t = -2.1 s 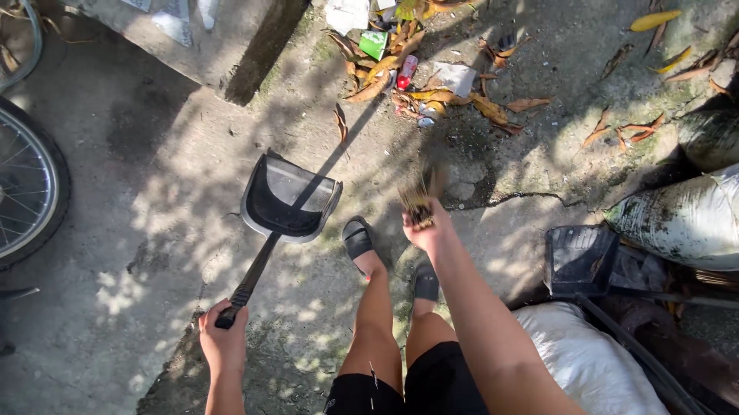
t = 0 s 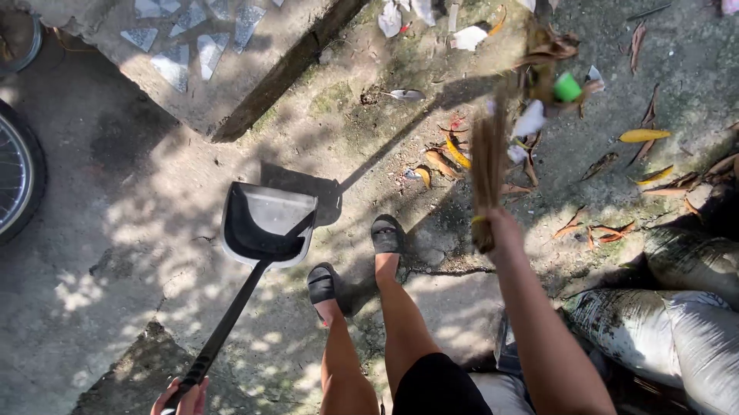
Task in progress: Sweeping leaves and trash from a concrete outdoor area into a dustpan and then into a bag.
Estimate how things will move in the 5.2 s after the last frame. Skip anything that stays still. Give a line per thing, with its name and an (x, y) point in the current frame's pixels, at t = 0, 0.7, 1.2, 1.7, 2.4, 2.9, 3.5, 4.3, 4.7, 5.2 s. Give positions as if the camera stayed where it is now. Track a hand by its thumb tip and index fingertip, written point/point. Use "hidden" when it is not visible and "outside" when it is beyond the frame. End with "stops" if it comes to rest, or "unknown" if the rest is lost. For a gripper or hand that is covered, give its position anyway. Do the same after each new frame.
black long-handled dustpan: (267, 236) (273, 228) (278, 223) (285, 183) (368, 159) (421, 171) (444, 196) (466, 196) (473, 180) (482, 182)
stick broom with yellow band: (487, 167) (514, 189) (449, 152) (448, 234) (507, 257) (506, 299) (438, 359) (502, 272) (624, 325) (629, 323)
green paper cup: (566, 88) (656, 129) stops
pile of dry leaves and paper scraps: (508, 133) (576, 148) (564, 149) (539, 163) (559, 163) (570, 167) stops
right hand: (478, 208)/(478, 202) (496, 238)/(504, 228) (465, 210)/(469, 199) (475, 286)/(479, 269) (511, 322)/(520, 306) (499, 361)/(510, 345) (427, 365)/(421, 363) (482, 295)/(474, 293) (581, 325)/(574, 324) (605, 345)/(598, 344)

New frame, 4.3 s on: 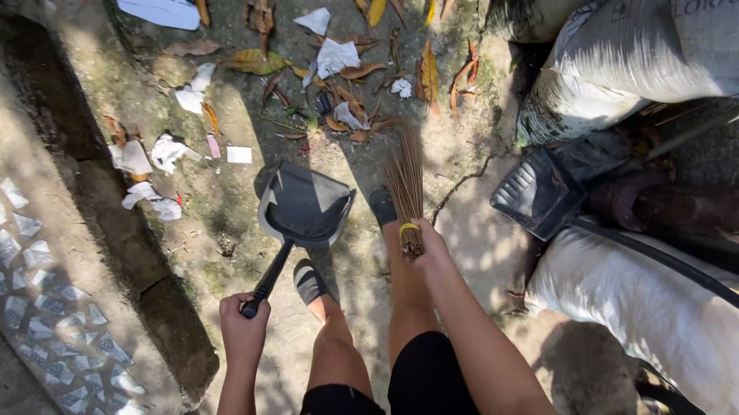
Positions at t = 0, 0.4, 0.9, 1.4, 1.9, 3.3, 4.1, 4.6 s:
black long-handled dustpan: (301, 216) (300, 194) (307, 184) (296, 177) (250, 232) (177, 334) (147, 260) (162, 266)
stick broom with yellow band: (405, 190) (502, 87) (500, 82) (453, 132) (284, 178) (204, 183) (142, 177) (145, 178)
pile of dry leaves and paper scraps: (335, 92) (335, 92) (335, 92) (335, 92) (335, 92) (279, 88) (297, 87) (297, 87)
left hand: (266, 302)/(253, 300) (247, 287)/(230, 287) (265, 273)/(251, 276) (276, 267)/(267, 264) (243, 367)/(235, 364) outside (191, 369)/(183, 371) (205, 390)/(197, 392)
right hand: (421, 219)/(417, 224) (487, 130)/(488, 134) (511, 118)/(514, 119) (458, 172)/(458, 172) (294, 239)/(299, 232) (241, 182)/(249, 184) (200, 180)/(208, 182) (197, 181)/(206, 187)

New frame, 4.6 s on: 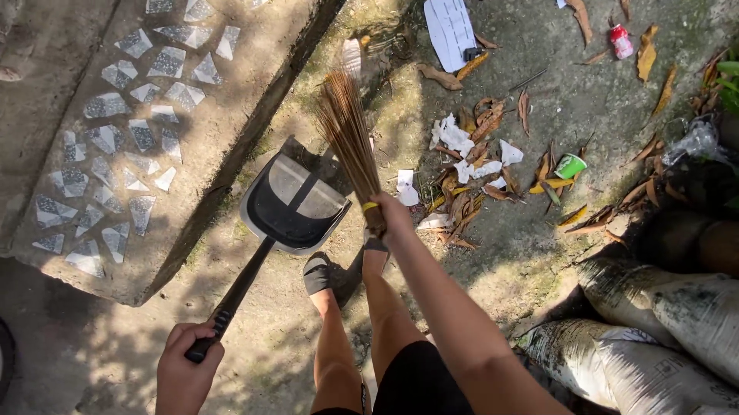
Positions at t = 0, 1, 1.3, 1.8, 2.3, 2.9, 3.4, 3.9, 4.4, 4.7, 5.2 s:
black long-handled dustpan: (288, 213) (288, 245) (294, 259) (376, 258) (431, 225) (399, 181) (419, 154) (419, 176) (422, 175) (414, 170) (398, 174)
stick broom with yellow band: (354, 150) (416, 233) (387, 232) (502, 378) (447, 269) (550, 277) (418, 225) (463, 244) (539, 253) (486, 202) (513, 191)
pile of dry leaves and paper scraps: (468, 161) (468, 161) (468, 161) (468, 161) (498, 153) (501, 155) (518, 156) (492, 154) (482, 139) (468, 129) (462, 142)
left hand: (218, 344)/(212, 335) (207, 347)/(203, 338) (202, 346)/(200, 335) (300, 298)/(299, 284) (383, 254)/(377, 239) (312, 179)/(302, 173) (397, 202)/(395, 192) (395, 205)/(397, 195) (375, 200)/(369, 197) (372, 193)/(365, 188) (370, 199)/(363, 195)
right hand: (378, 200)/(374, 203) (422, 283)/(421, 273) (408, 283)/(405, 278) outside (394, 294)/(397, 287) (512, 322)/(530, 317) (376, 259)/(373, 261) (424, 278)/(442, 276) (515, 305)/(525, 300) (459, 244)/(474, 238) (511, 262)/(523, 243)

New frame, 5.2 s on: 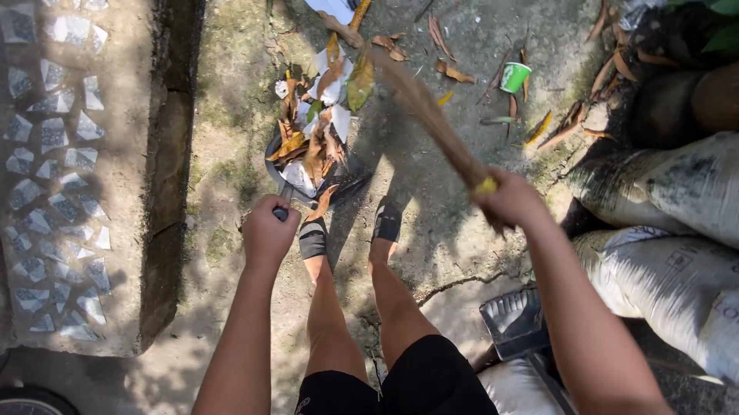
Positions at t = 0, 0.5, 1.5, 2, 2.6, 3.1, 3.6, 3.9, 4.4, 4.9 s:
black long-handled dustpan: (309, 171) (286, 175) (264, 194) (256, 183) (284, 179) (349, 178) (434, 211) (471, 202) (465, 196) (423, 191)
stick broom with yellow band: (439, 127) (366, 171) (357, 163) (294, 112) (393, 135) (419, 247) (495, 301) (533, 316) (675, 316) (730, 319)
pile of dry leaves and paper scraps: (319, 121) (279, 140) (210, 169) (234, 168) (259, 165) (357, 181) (454, 209) (499, 178) (475, 183) (430, 176)
left hand: (294, 209)/(286, 208) (285, 213)/(278, 215) (282, 222)/(276, 226) (287, 221)/(280, 224) (301, 229)/(286, 223) (314, 250)/(304, 231) (363, 253)/(356, 234) (376, 241)/(372, 222) (347, 257)/(338, 236) (321, 281)/(313, 268)
right hand: (467, 201)/(476, 174) (406, 226)/(409, 202) (409, 207)/(405, 173) (348, 138)/(347, 131) (422, 186)/(431, 164) (451, 330)/(462, 289) (518, 387)/(527, 349) (557, 413)/(563, 371) (707, 366)/(705, 352) (609, 266)/(611, 244)

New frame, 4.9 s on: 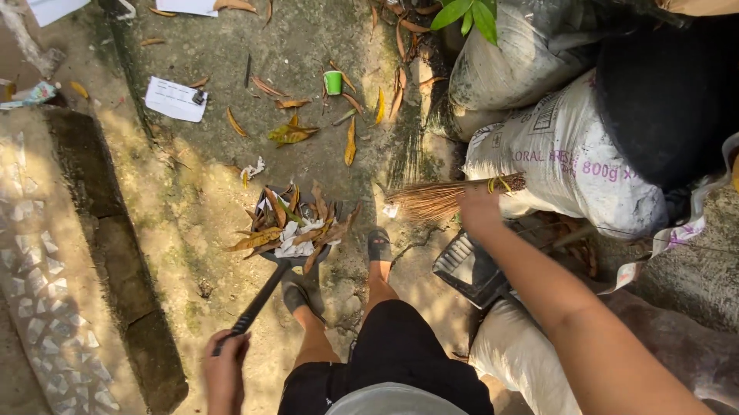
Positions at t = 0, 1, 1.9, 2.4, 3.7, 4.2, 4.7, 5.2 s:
black long-handled dustpan: (292, 236) outside outside outside outside outside outside outside
pile of dry leaves and paper scraps: (292, 225) outside outside outside outside outside outside outside
open white woven sack: (525, 357) (525, 357) (525, 357) (525, 357) (703, 402) (706, 407) (688, 404) (683, 408)
left hand: (238, 335)/(234, 330) outside outside outside outside outside outside outside
right hand: (467, 213)/(459, 199) outside outside outside outside outside outside unknown

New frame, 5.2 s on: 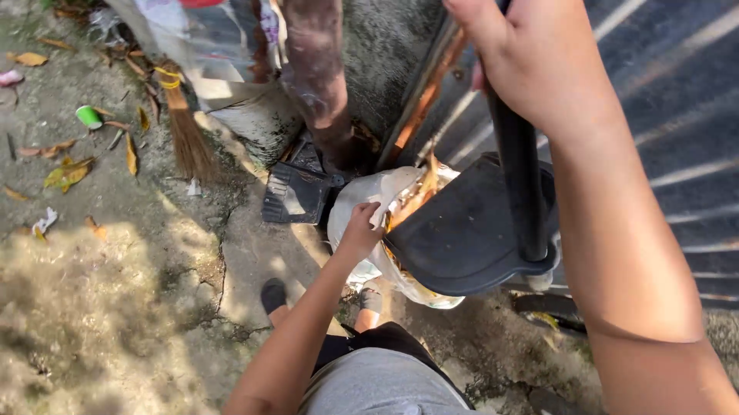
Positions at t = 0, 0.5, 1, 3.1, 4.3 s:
black long-handled dustpan: (479, 225) (162, 295) (58, 333) (33, 262) (115, 264)
stick broom with yellow band: (185, 124) (185, 124) (185, 124) (185, 124) (252, 210)
open white woven sack: (387, 236) (450, 268) (450, 268) hidden hidden
left hand: (381, 228)/(378, 202) (51, 261)/(67, 234) outside (30, 292)/(23, 298) (72, 322)/(61, 329)
right hand: (446, 5)/(460, 7) outside (78, 335)/(63, 308) (46, 63)/(47, 56) (256, 194)/(262, 189)

